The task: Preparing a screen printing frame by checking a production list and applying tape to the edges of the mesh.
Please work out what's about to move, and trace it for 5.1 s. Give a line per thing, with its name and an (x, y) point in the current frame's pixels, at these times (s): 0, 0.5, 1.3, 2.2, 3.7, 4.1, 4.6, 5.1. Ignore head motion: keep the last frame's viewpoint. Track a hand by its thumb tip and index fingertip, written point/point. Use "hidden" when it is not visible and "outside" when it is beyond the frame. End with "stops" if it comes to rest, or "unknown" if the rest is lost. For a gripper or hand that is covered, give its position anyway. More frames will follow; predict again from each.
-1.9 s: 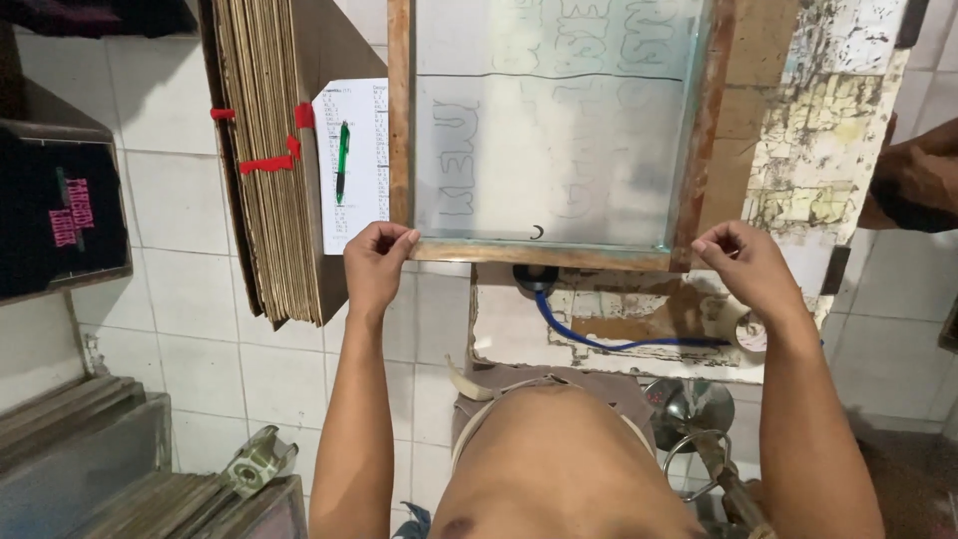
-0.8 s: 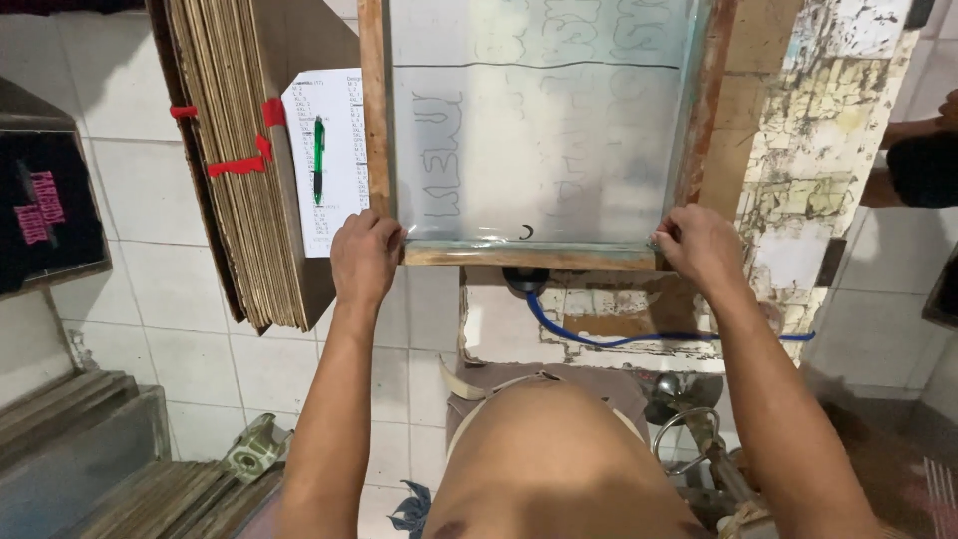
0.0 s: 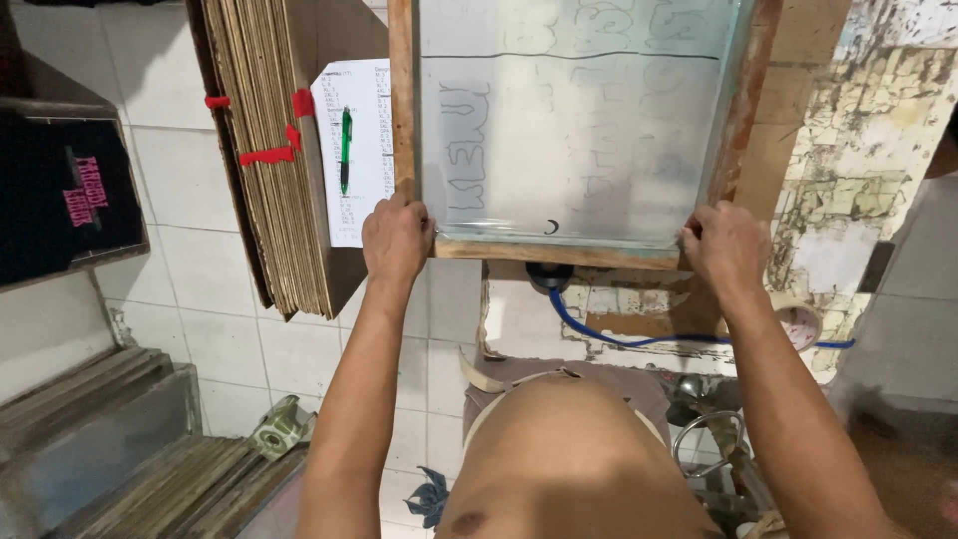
left hand: (426, 224)/(423, 223) (424, 223)/(421, 222) (422, 218)/(419, 212) (590, 231)/(597, 138) (660, 238)/(677, 141) (661, 237)/(677, 138) (668, 235)/(676, 134) (688, 237)/(681, 128)
right hand: (688, 236)/(695, 235) (689, 233)/(692, 233) (687, 231)/(691, 232) (685, 234)/(690, 232) (703, 227)/(700, 233) (723, 247)/(703, 233) (694, 256)/(700, 254) (698, 267)/(691, 251)

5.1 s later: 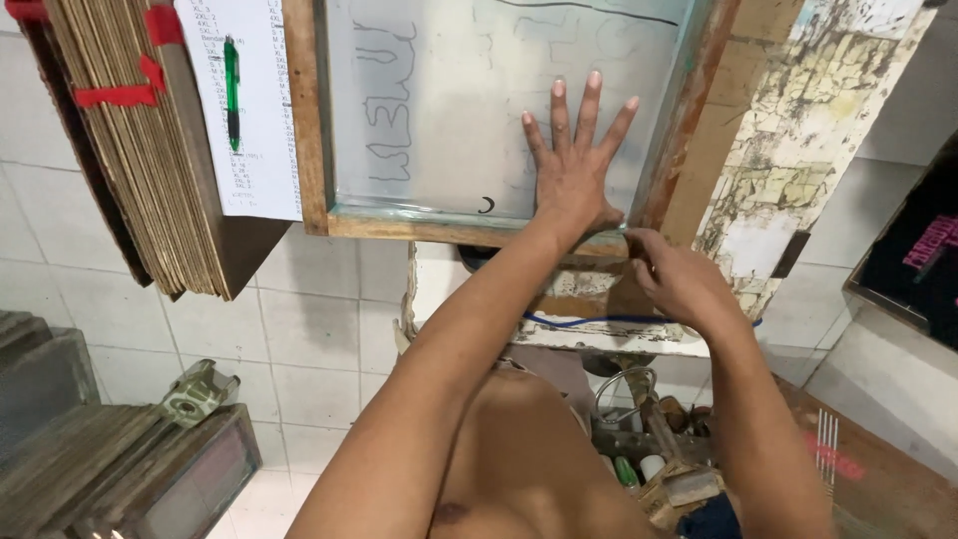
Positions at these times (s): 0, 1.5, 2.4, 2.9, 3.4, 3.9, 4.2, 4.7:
wooden screen printing frame: (494, 117) (494, 117) (494, 117) (494, 117) (494, 117) (494, 117) (501, 82) (495, 37)
left hand: (627, 221)/(632, 100) (542, 225)/(591, 132) (286, 210)/(296, 198) (289, 209)/(314, 203) (291, 208)/(311, 201) (300, 203)/(318, 199) (298, 208)/(312, 202) (302, 239)/(310, 231)
right hand: (636, 257)/(630, 236) (671, 255)/(667, 235) (352, 198)/(346, 80) (355, 199)/(335, 99) (551, 229)/(529, 218) (354, 238)/(340, 211) (533, 254)/(542, 231) (590, 292)/(595, 255)

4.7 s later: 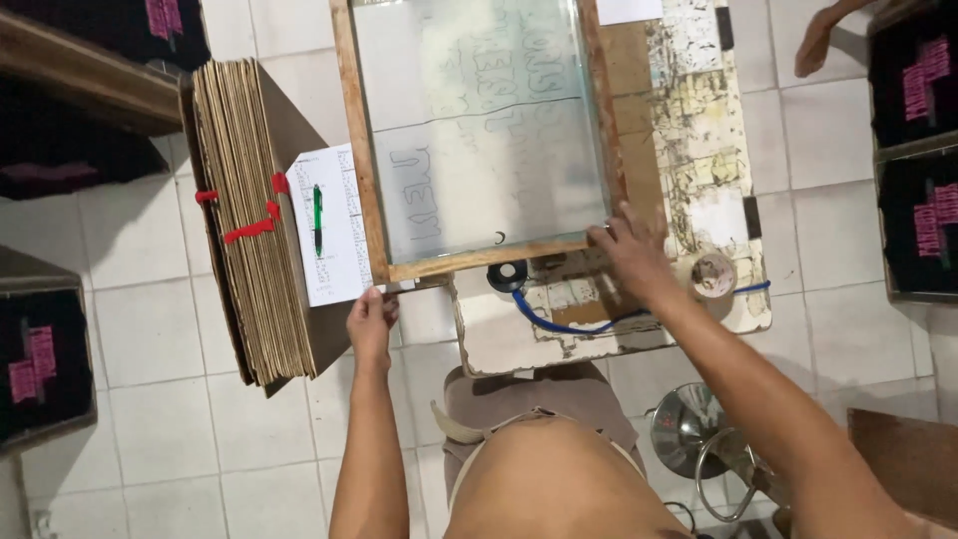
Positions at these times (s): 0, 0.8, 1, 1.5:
left hand: (377, 291)/(381, 292) (640, 384)/(632, 381) (752, 406)/(734, 394) (761, 394)/(787, 394)
right hand: (604, 274)/(593, 239) (762, 460)/(757, 444) (830, 479)/(823, 464) outside

